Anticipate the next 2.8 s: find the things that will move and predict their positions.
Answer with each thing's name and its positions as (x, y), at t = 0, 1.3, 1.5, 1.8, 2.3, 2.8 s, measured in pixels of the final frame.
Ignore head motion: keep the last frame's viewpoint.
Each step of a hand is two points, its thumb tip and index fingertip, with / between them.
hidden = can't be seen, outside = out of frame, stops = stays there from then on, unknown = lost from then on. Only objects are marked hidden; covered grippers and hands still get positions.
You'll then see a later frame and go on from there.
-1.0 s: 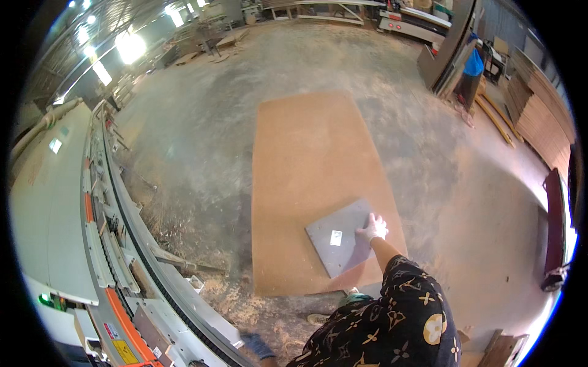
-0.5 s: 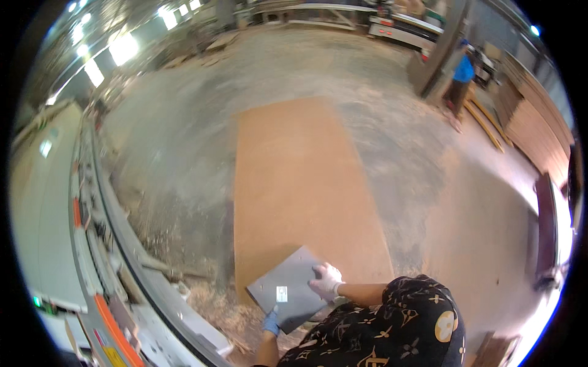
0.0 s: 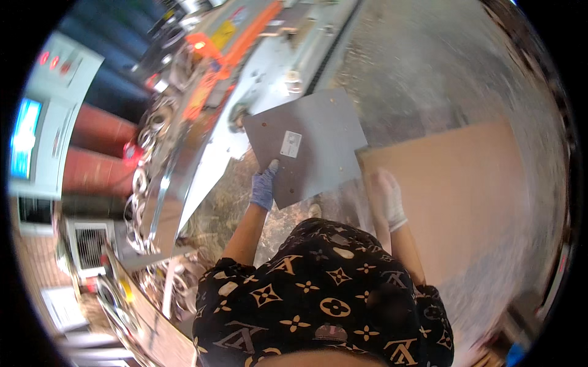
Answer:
small grey panel with white label: (306, 147) (222, 123) (219, 122) (220, 120) (242, 81) hidden
left hand: (277, 164)/(278, 160) (208, 136)/(219, 133) (207, 136)/(219, 131) (202, 156)/(213, 156) (275, 177)/(263, 160) (349, 180)/(355, 157)
right hand: (381, 179)/(380, 171) (257, 149)/(261, 143) (232, 129)/(231, 133) (233, 121)/(239, 129) (269, 90)/(282, 87) (406, 265)/(416, 278)

